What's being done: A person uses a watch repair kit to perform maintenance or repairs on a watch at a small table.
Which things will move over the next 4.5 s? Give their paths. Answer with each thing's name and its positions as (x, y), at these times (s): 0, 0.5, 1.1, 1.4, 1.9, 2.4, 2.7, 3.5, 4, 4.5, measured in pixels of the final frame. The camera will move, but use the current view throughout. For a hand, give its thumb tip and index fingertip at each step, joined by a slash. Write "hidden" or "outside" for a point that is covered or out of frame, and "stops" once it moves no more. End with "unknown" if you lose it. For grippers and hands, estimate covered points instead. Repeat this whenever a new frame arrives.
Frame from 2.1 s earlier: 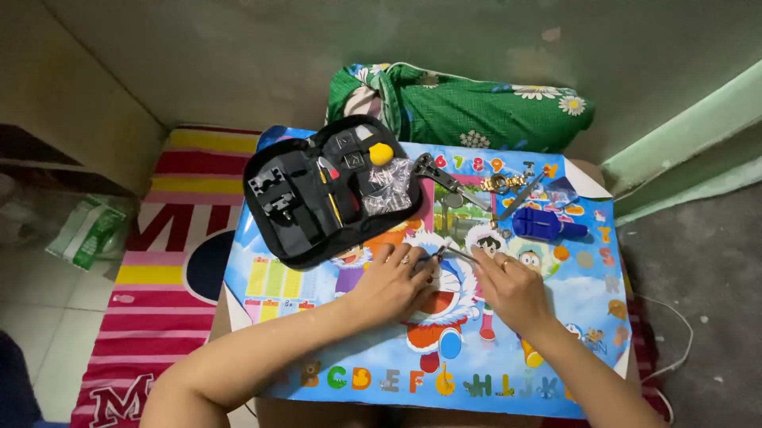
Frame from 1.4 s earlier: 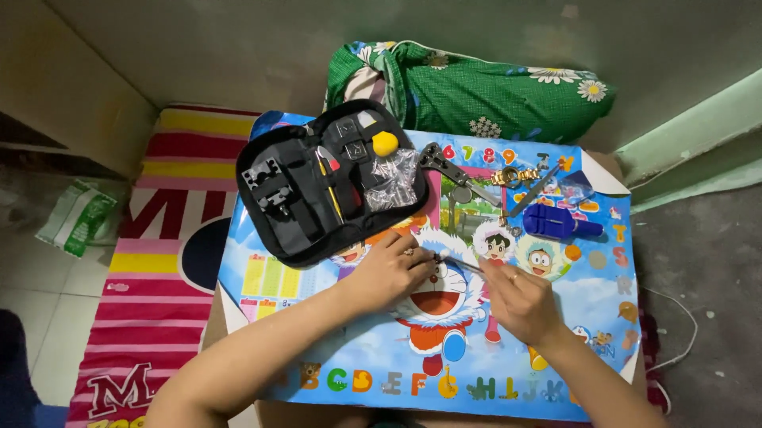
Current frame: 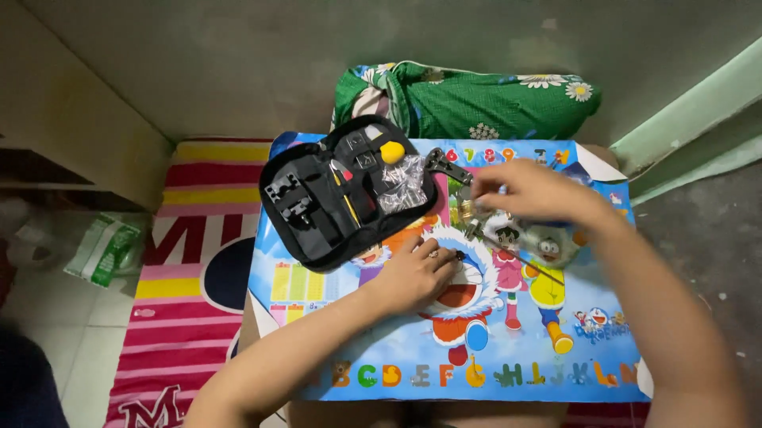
small watchmaker's hammer: (512, 253) (512, 253) (512, 253) (489, 254) (495, 250) (498, 245) (509, 249) (512, 246) (597, 219) (598, 228)
gold wristwatch with metal band: (474, 210) (455, 223) stops
left hand: (450, 273)/(450, 267) (444, 285)/(455, 264) (450, 289)/(456, 262) (449, 289)/(456, 261) (448, 286)/(454, 262) (448, 286)/(453, 265) (455, 278)/(459, 251) (451, 275)/(451, 261) (518, 230)/(523, 220) (485, 241)/(486, 235)
right hand: (481, 203)/(471, 202) (514, 243)/(511, 233) (529, 268)/(523, 258) (516, 273)/(506, 261) (518, 268)/(510, 259) (513, 266)/(506, 257) (517, 271)/(511, 265) (520, 274)/(512, 263) (570, 245)/(560, 244) (567, 241)/(555, 244)

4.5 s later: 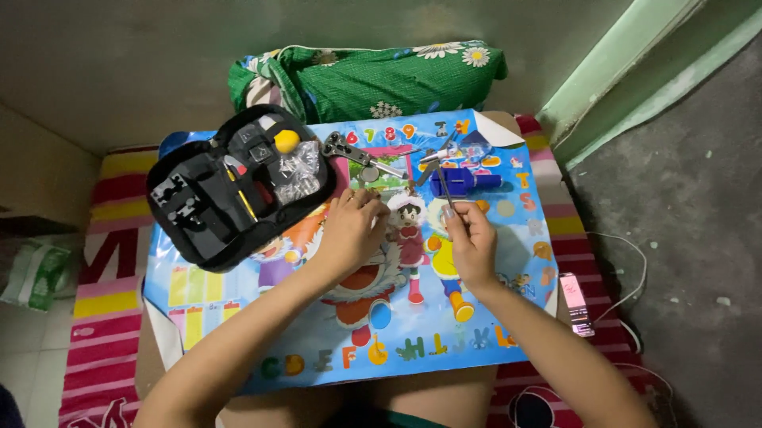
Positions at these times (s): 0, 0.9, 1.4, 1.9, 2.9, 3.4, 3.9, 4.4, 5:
small watchmaker's hammer: (446, 194) (394, 200) (367, 254) (387, 212) (375, 221) (374, 239) (381, 220) (405, 196) (380, 216)
small black watch dial movement: hidden hidden hidden (365, 231) (360, 236) (360, 234) (360, 233) (338, 218) (338, 218)
left hand: (384, 220)/(384, 214) (358, 225)/(360, 222) (351, 220)/(352, 218) (361, 237)/(367, 226) (364, 239)/(369, 235) (363, 239)/(366, 241) (364, 244)/(370, 239) (364, 250)/(370, 242) (358, 250)/(362, 236)
right hand: (450, 210)/(443, 215) (391, 220)/(388, 222) (373, 261)/(369, 252) (381, 229)/(379, 229) (371, 233)/(363, 235) (376, 243)/(369, 244) (378, 237)/(376, 235) (406, 217)/(401, 215) (394, 223)/(385, 221)

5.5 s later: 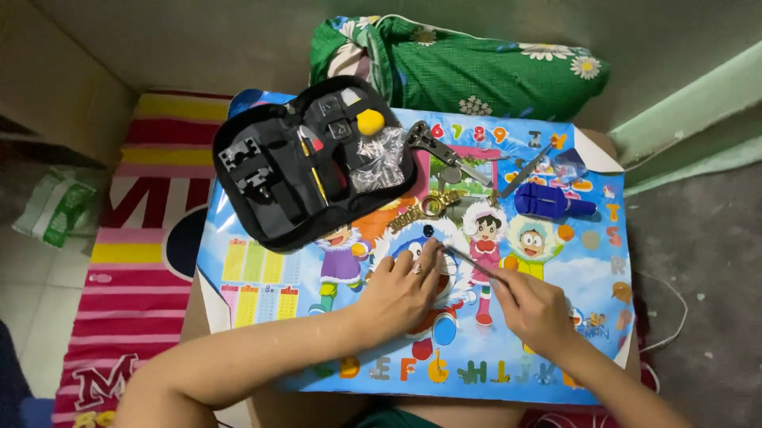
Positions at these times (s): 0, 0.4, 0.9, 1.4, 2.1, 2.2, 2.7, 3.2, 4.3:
small watchmaker's hammer: (479, 266) (478, 264) (476, 267) (483, 267) (486, 269) (481, 266) (479, 275) (480, 273) (487, 283)

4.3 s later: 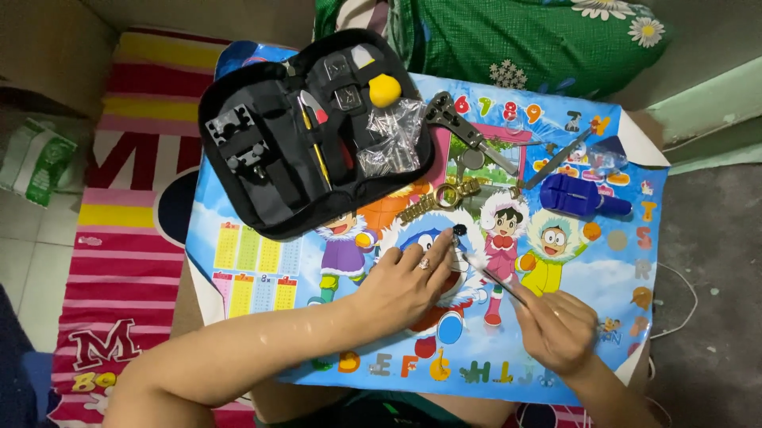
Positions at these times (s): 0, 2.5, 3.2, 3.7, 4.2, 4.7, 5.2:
small watchmaker's hammer: (505, 287) (589, 183) (573, 178) (566, 170) (539, 195) (462, 234) (619, 206)
right hand: (519, 298)/(515, 285) (575, 208)/(555, 207) (563, 206)/(550, 207) (558, 198)/(547, 201) (532, 234)/(520, 242) (476, 267)/(472, 276) (591, 221)/(569, 240)

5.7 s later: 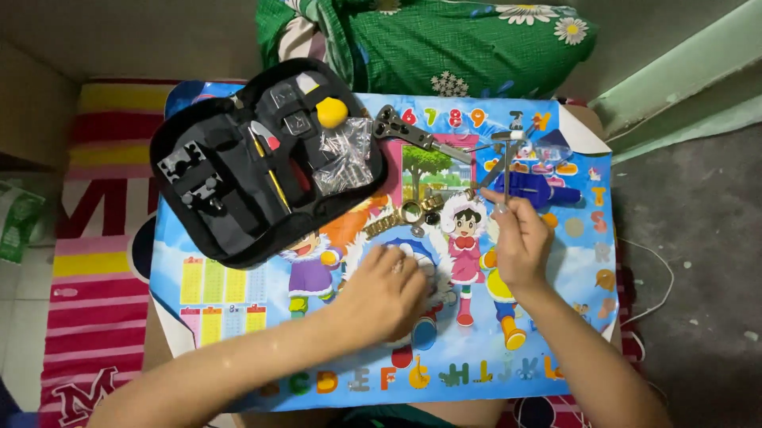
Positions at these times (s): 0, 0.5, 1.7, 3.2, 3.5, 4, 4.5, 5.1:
small watchmaker's hammer: (507, 175) (496, 179) (433, 234) (458, 258) (466, 262) (463, 264) (460, 261) (481, 250)
left hand: (424, 287)/(416, 279) (421, 306)/(406, 294) (401, 281)/(403, 272) (425, 295)/(416, 244) (422, 296)/(415, 244) (423, 298)/(412, 247) (424, 294)/(414, 245) (399, 268)/(396, 233)
right hand: (500, 209)/(492, 221) (494, 210)/(496, 236) (441, 255)/(449, 274) (478, 277)/(474, 264) (479, 276)/(477, 265) (483, 282)/(478, 272) (489, 280)/(478, 274) (496, 271)/(497, 257)

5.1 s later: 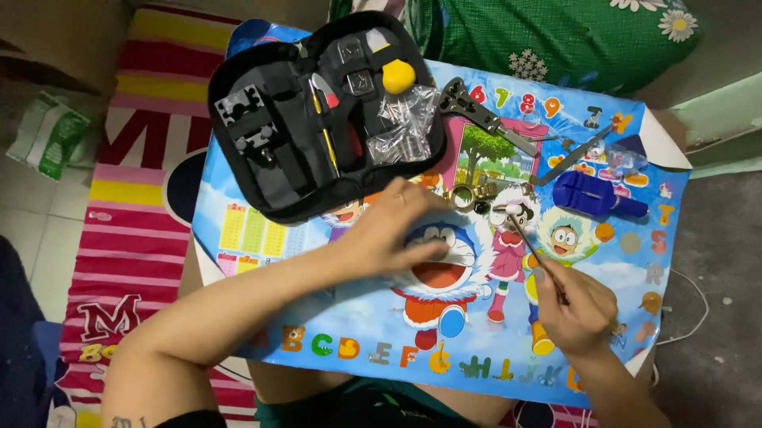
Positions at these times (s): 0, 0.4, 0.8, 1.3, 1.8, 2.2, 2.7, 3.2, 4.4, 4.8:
small watchmaker's hammer: (530, 246) (527, 255) (525, 257) (495, 265) (493, 276) (487, 267) (496, 269) (491, 267) (550, 250) (472, 273)
left hand: (448, 250)/(451, 213) (441, 248)/(457, 225) (466, 289)/(473, 249) (434, 238)/(431, 237) (449, 312)/(436, 261) (444, 309)/(434, 265) (444, 309)/(433, 265) (444, 311)/(434, 266) (451, 314)/(461, 260) (444, 320)/(448, 306)
right hand: (542, 271)/(547, 257) (543, 269)/(540, 262) (541, 277)/(537, 265) (515, 281)/(513, 275) (512, 291)/(512, 282) (514, 287)/(511, 280) (517, 286)/(513, 278) (520, 286)/(517, 280) (554, 273)/(558, 261) (494, 293)/(495, 284)

